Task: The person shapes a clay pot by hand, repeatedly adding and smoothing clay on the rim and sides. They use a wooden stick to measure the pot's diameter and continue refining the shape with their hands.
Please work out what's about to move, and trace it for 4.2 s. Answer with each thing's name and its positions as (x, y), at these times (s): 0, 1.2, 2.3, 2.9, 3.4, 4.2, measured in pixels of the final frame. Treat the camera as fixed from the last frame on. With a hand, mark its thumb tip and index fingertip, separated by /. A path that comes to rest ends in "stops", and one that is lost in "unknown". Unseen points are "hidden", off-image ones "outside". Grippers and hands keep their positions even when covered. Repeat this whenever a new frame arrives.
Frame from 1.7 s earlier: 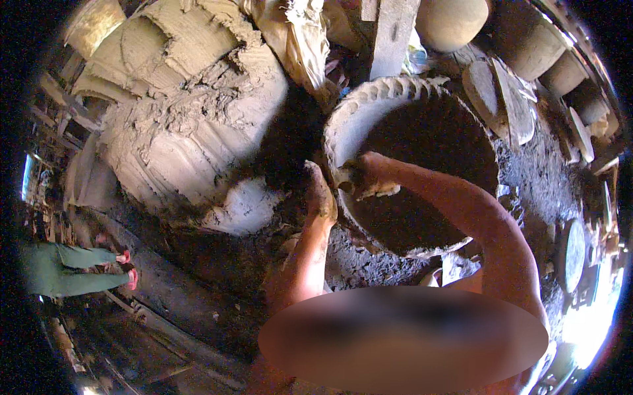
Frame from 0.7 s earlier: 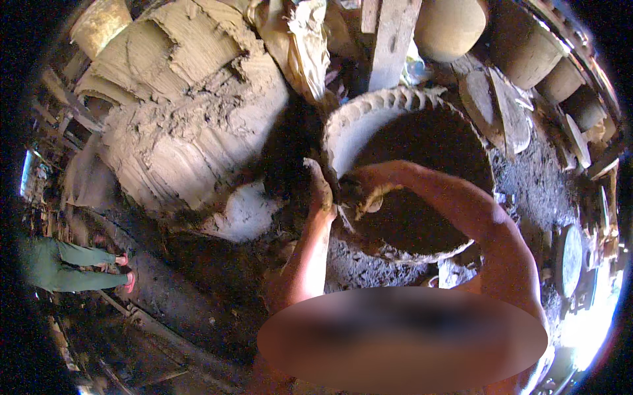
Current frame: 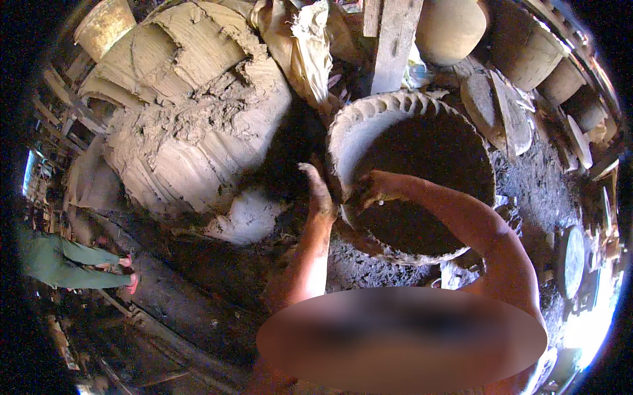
large wet clay pot with ridged rim: (411, 178) (403, 179) (400, 173) (397, 170) (389, 166) (398, 175)
small lump of wet clay: (358, 195) (371, 182) (328, 166) (524, 185) hidden hidden
left hand: (301, 164)/(324, 152) (299, 165)/(307, 155) (293, 159)/(309, 151) (294, 149)/(295, 146) (276, 165)/(292, 161) (292, 170)/(285, 167)
right hand: (362, 210)/(350, 203) (375, 191)/(361, 177) (327, 176)/(329, 171) (514, 189)/(515, 168) (477, 311)/(487, 308) (458, 252)/(466, 240)

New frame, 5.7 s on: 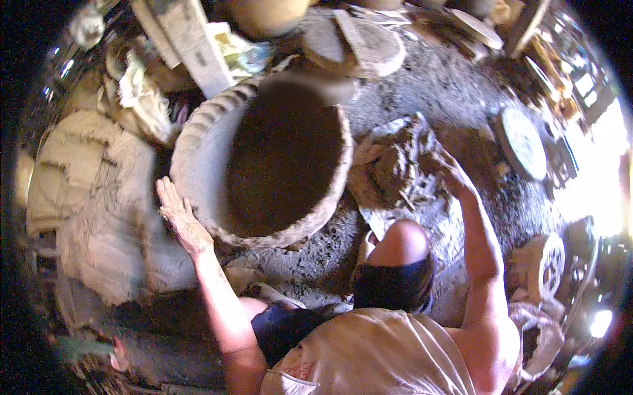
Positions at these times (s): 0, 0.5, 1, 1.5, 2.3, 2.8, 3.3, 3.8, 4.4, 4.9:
thick roll of wet clay: (427, 161) (325, 187) (240, 210) (204, 148) (208, 190) (209, 190) (214, 194) (215, 197) (218, 188) (220, 189)
left hand: (162, 207)/(163, 181) (280, 186)/(264, 133) (193, 203)/(221, 148) (120, 233)/(128, 183) (176, 186)/(189, 176) (181, 194)/(192, 181) (177, 199)/(189, 184) (174, 202)/(181, 189) (192, 193)/(189, 185) (189, 196)/(184, 188)
right hand: (430, 162)/(427, 152) (316, 154)/(313, 140) (227, 201)/(233, 137) (204, 180)/(197, 135) (216, 201)/(216, 193) (221, 201)/(216, 194) (224, 207)/(221, 199) (223, 208)/(221, 203) (225, 201)/(220, 196) (225, 197)/(221, 196)

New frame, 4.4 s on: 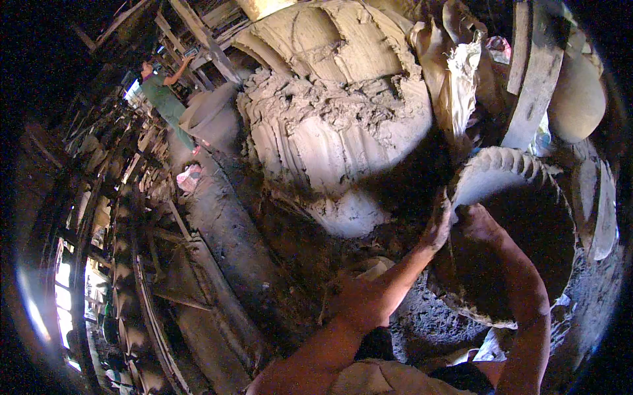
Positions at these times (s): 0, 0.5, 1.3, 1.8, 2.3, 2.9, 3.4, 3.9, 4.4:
thick roll of wet clay: (460, 216) (460, 218) (461, 217) (448, 216) (440, 216) (441, 212) stops
left hand: (447, 201)/(442, 187) (445, 201)/(440, 186) (438, 198)/(435, 185) (418, 190)/(438, 189) (414, 184)/(447, 188) (416, 193)/(443, 197) (412, 194)/(439, 198) (414, 194)/(442, 197) (410, 195)/(445, 199)
right hand: (455, 231)/(454, 223) (457, 229)/(454, 223) (455, 234)/(451, 228) (447, 233)/(446, 220) (437, 237)/(435, 226) (434, 230)/(431, 222) (438, 231)/(435, 223) (437, 234)/(432, 223) (437, 240)/(430, 226)

